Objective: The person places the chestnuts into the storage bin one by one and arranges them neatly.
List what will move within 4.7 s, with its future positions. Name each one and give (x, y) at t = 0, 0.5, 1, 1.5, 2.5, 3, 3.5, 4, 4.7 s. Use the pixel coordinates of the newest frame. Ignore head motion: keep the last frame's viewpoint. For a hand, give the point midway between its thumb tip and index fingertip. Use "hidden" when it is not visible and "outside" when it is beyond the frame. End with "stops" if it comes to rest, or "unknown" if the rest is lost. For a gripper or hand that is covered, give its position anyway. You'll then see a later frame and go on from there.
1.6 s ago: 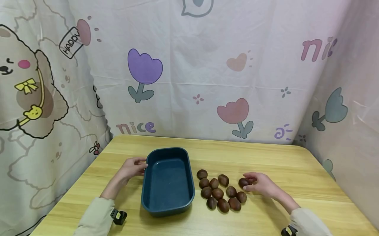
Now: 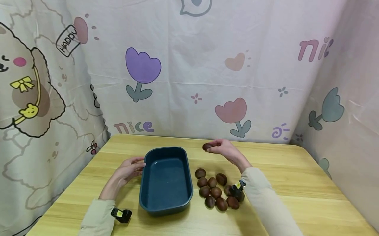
brown chestnut: (207, 147) (186, 142) (166, 145) (159, 154) (155, 164) stops
right hand: (204, 148) (183, 143) (164, 145) (156, 155) (153, 162) (158, 141) (177, 144) (197, 158) (217, 175)

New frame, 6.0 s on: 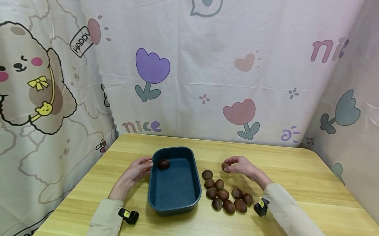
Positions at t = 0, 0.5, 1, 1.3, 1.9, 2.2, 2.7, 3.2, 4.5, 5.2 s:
brown chestnut: (226, 167) (217, 154) (206, 139) (202, 137) (182, 137) (177, 143) (173, 153) (173, 160) (174, 163) (174, 163)
right hand: (222, 167) (214, 154) (203, 139) (199, 136) (179, 137) (174, 143) (170, 154) (170, 159) (177, 148) (199, 167)

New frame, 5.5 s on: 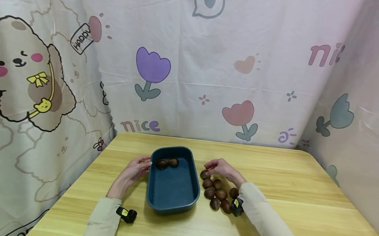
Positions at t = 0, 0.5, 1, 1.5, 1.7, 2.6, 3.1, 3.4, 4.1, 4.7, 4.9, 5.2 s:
brown chestnut: (205, 174) (205, 175) (207, 172) (204, 158) (202, 152) (175, 147) (174, 152) (174, 156) (179, 158) (183, 160) stops
right hand: (202, 172) (202, 175) (203, 173) (202, 158) (199, 151) (171, 148) (170, 152) (170, 155) (175, 153) (185, 150) (188, 158) (198, 168)

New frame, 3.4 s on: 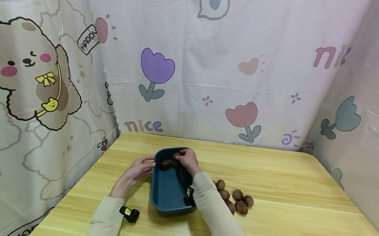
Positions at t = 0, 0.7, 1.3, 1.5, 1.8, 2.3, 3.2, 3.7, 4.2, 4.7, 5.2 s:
brown chestnut: (177, 156) (182, 158) (187, 160) stops
brown chestnut: (220, 185) (220, 185) (220, 185) (220, 185) (220, 185) (220, 185) (220, 181) (216, 169) (204, 152) (184, 142) (172, 147)
right hand: (173, 155) (179, 154) (188, 151) (191, 158) (201, 169) (214, 184) (214, 182) (211, 170) (199, 152) (179, 142) (166, 147)

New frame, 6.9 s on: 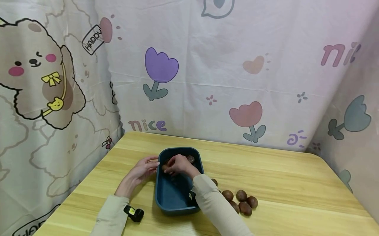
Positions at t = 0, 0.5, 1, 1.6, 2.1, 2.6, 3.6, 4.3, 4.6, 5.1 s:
brown chestnut: (212, 184) (212, 184) (212, 184) (212, 184) (212, 184) (212, 185) (212, 170) (204, 140) (192, 136) (180, 139)
right hand: (161, 172) (164, 171) (169, 152) (198, 163) (207, 179) (209, 186) (208, 172) (200, 141) (188, 135) (177, 140)

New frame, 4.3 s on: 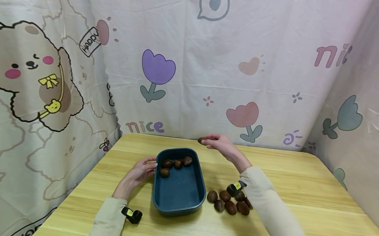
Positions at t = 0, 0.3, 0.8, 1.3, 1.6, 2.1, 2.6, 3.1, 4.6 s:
brown chestnut: (202, 140) (190, 136) (178, 139) (173, 152) (173, 156) (174, 163) (173, 168) (175, 172) (175, 172)
right hand: (198, 141) (186, 136) (175, 141) (168, 153) (169, 157) (168, 166) (168, 170) (170, 165) (216, 177)

